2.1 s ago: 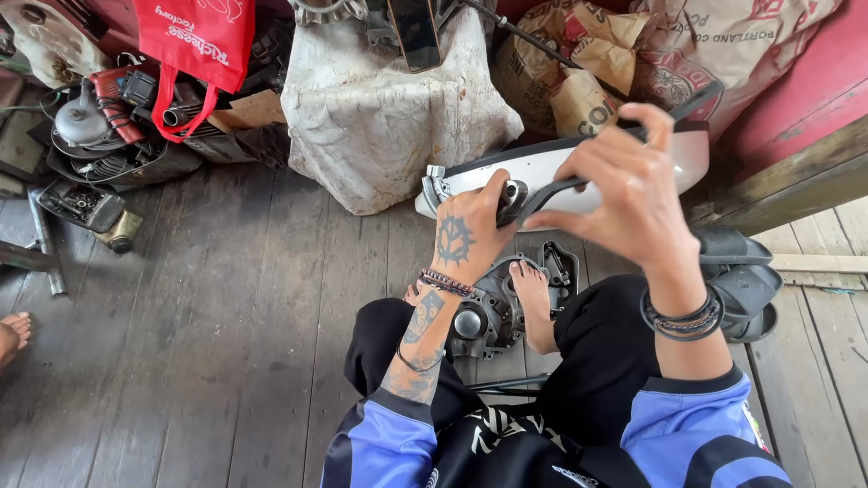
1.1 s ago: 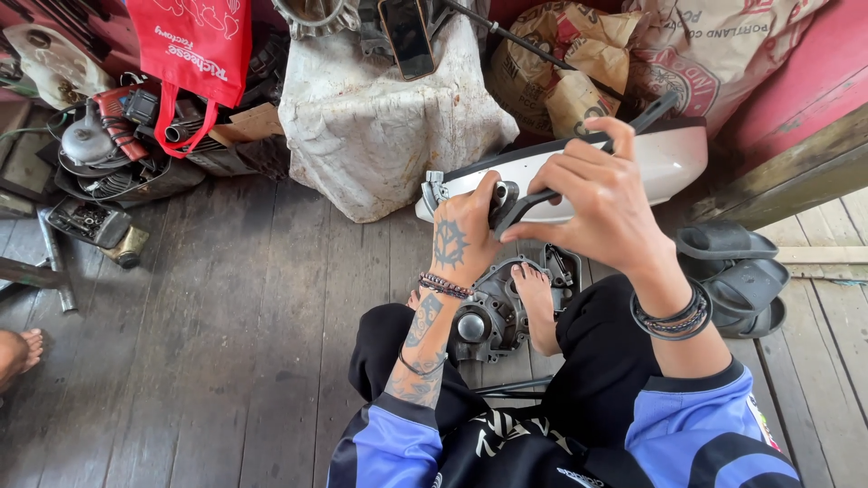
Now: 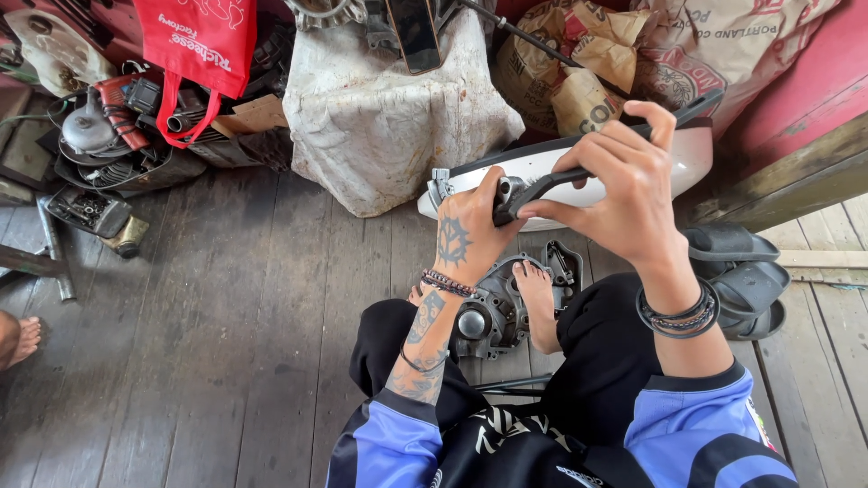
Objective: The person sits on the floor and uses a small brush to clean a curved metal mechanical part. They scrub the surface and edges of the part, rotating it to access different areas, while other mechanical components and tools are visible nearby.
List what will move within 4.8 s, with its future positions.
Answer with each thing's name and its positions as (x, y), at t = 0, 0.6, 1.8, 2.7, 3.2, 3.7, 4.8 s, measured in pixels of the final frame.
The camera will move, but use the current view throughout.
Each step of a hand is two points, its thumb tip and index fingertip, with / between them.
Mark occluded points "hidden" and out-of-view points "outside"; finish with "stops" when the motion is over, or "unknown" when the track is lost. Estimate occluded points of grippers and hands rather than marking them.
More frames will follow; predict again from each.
small black-handled brush: (610, 156) (604, 158) (588, 169) (598, 163) (586, 176) (601, 160) hidden
right hand: (514, 208)/(568, 177) (510, 218)/(558, 182) (509, 213)/(555, 185) (518, 213)/(566, 181) (502, 237)/(549, 195) (518, 207)/(565, 180) unknown

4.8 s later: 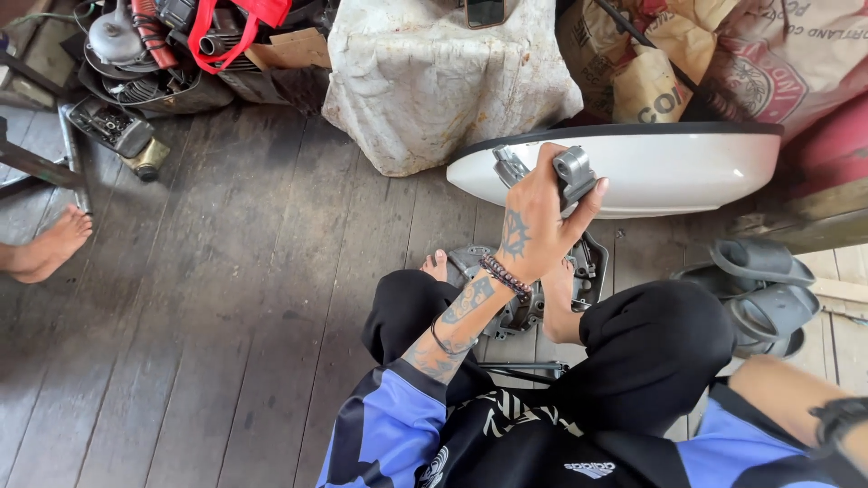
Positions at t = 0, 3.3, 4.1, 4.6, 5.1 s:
curved gray metal part: (547, 176) (546, 182) (552, 175) (562, 182) (572, 173)
left hand: (599, 181)/(573, 170) (602, 192)/(571, 174) (604, 184)/(579, 172) (615, 187)/(592, 176) (626, 184)/(603, 163)

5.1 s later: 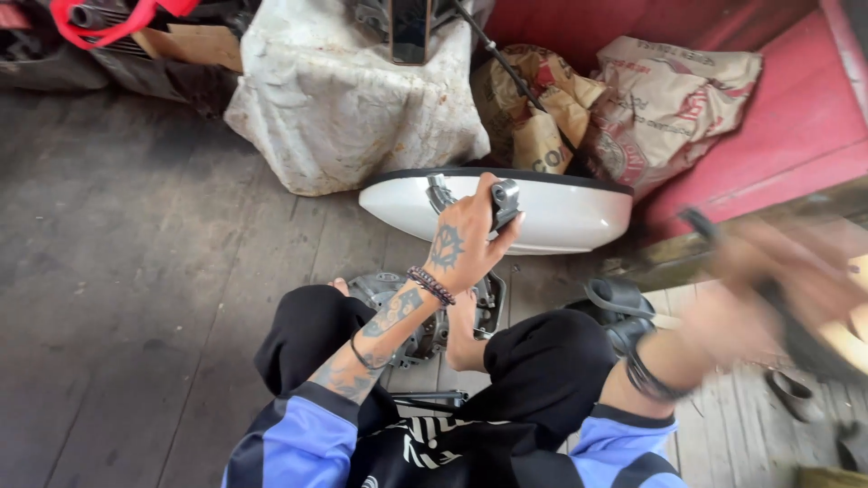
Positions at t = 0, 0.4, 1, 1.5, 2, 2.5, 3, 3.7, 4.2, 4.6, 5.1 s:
small black-handled brush: (766, 287) (599, 190) (592, 193) (627, 200) (629, 195) (611, 190) (625, 189) (634, 188) (644, 191) (635, 192) (607, 202)
curved gray metal part: (477, 201) (483, 203) (495, 212) (516, 218) (508, 211) (502, 206) (506, 210) (497, 205) (506, 212) (506, 214) (488, 207)
left hand: (522, 215)/(504, 195) (525, 218)/(511, 194) (539, 225)/(522, 198) (567, 231)/(542, 206) (555, 225)/(531, 198) (547, 219)/(524, 194) (558, 220)/(534, 197) (550, 218)/(526, 185) (556, 225)/(531, 203) (554, 229)/(531, 207) (534, 219)/(513, 193)
right hand: (793, 300)/(709, 200) (541, 222)/(554, 170) (531, 228)/(559, 192) (578, 231)/(594, 188) (558, 222)/(588, 184) (550, 212)/(574, 183) (567, 194)/(586, 180) (556, 205)/(589, 178) (554, 208)/(591, 181) (552, 211)/(581, 186) (522, 218)/(558, 194)

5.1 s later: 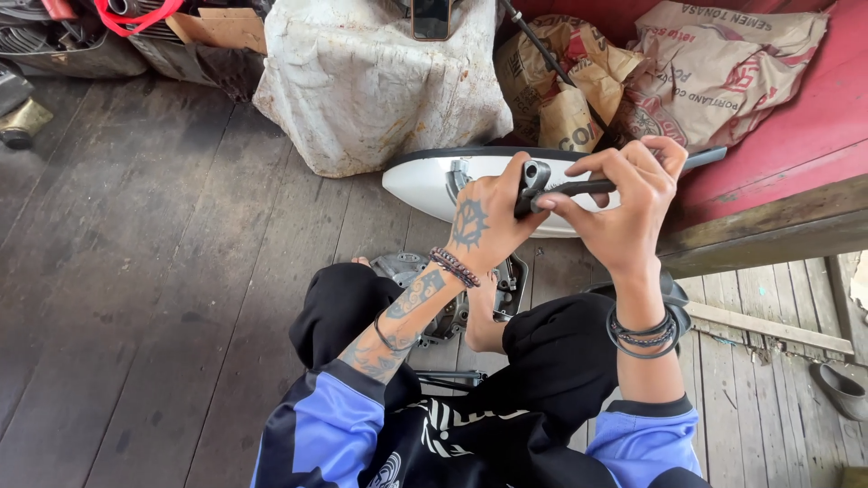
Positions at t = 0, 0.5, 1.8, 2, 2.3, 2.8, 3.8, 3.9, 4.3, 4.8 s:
small black-handled brush: (627, 180) (627, 169) (613, 177) (632, 166) (611, 176) (599, 172) (563, 193) (562, 195) (552, 213) (553, 199)
curved gray metal part: (502, 187) (498, 182) (498, 188) (500, 186) (499, 186) (494, 180) (482, 174) stops
left hand: (549, 199)/(528, 171) (550, 196)/(526, 169) (547, 200)/(524, 167) (546, 199)/(526, 164) (544, 200)/(524, 160) (541, 195)/(519, 155) (530, 186)/(512, 161) (532, 185)/(511, 161) (524, 183)/(504, 156) (536, 180)/(509, 153)
right hand: (535, 198)/(575, 172) (539, 191)/(574, 164) (530, 196)/(573, 175) (545, 183)/(585, 166) (529, 195)/(574, 173) (530, 181)/(568, 169) (534, 158)/(557, 150) (536, 163)/(557, 158) (523, 175)/(551, 176) (532, 155)/(573, 97)

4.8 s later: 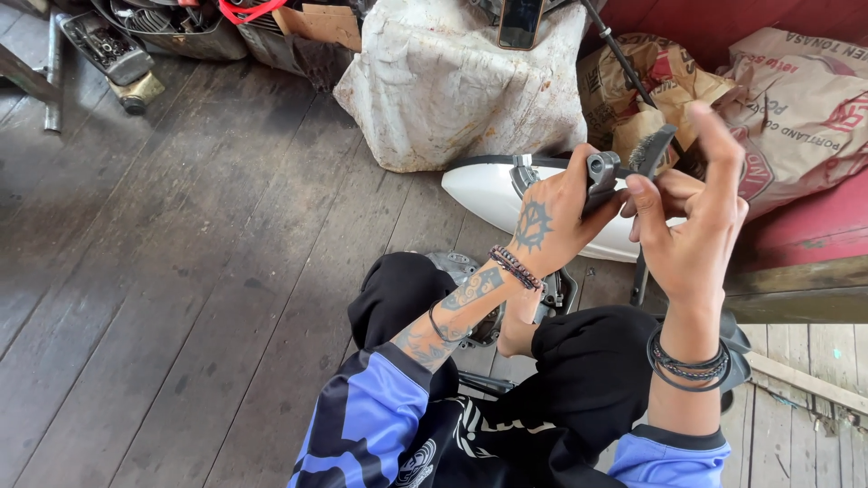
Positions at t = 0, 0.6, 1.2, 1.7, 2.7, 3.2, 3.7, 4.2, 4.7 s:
small black-handled brush: (644, 217) (639, 241) (640, 236) (625, 249) (637, 240) (627, 248) (629, 246) (638, 244) (648, 218)
left hand: (620, 198)/(597, 168) (615, 193)/(589, 164) (616, 210)/(598, 173) (602, 203)/(588, 164) (614, 207)/(598, 177) (609, 201)/(592, 175) (607, 204)/(594, 177) (609, 206)/(600, 184) (618, 193)/(595, 177)
right hand: (630, 171)/(684, 119) (618, 190)/(633, 150) (629, 183)/(655, 142) (612, 196)/(628, 159) (631, 185)/(650, 146) (622, 192)/(636, 155) (625, 191)/(642, 152) (634, 190)/(654, 152) (640, 183)/(653, 127)

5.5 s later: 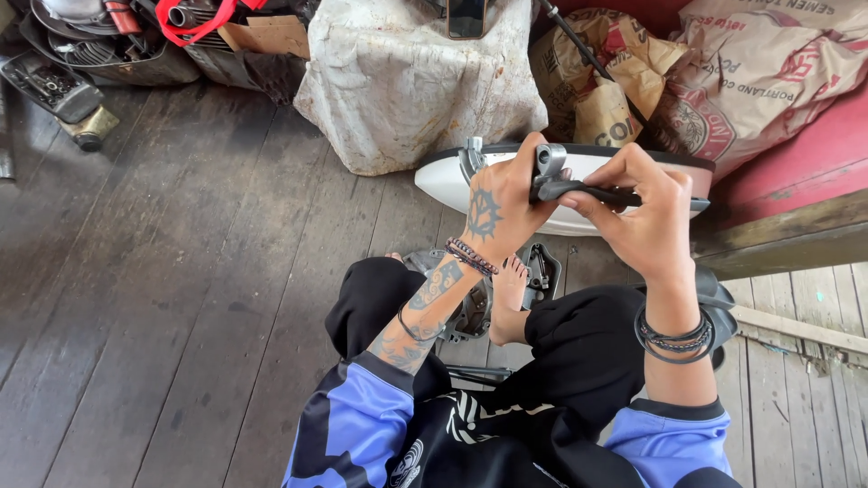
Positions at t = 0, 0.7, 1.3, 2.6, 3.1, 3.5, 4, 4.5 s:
small black-handled brush: (624, 198) (630, 206) (669, 180) (638, 203) (648, 196) (649, 196) (681, 167) (675, 176)
curved gray metal part: (519, 168) (529, 174) (525, 175) (525, 177) (531, 179) (531, 181) (548, 201) (561, 185)
left hand: (570, 183)/(543, 152) (577, 194)/(554, 162) (575, 186)/(552, 175) (587, 201)/(547, 183) (582, 196)/(553, 185) (582, 195)/(554, 185) (577, 208)/(574, 181) (579, 172)/(568, 157)
right hand: (562, 195)/(598, 189) (566, 213)/(600, 199) (599, 184)/(634, 175) (569, 199)/(602, 191) (580, 192)/(610, 187) (581, 191)/(611, 186) (631, 150)/(650, 151) (626, 159)/(639, 156)

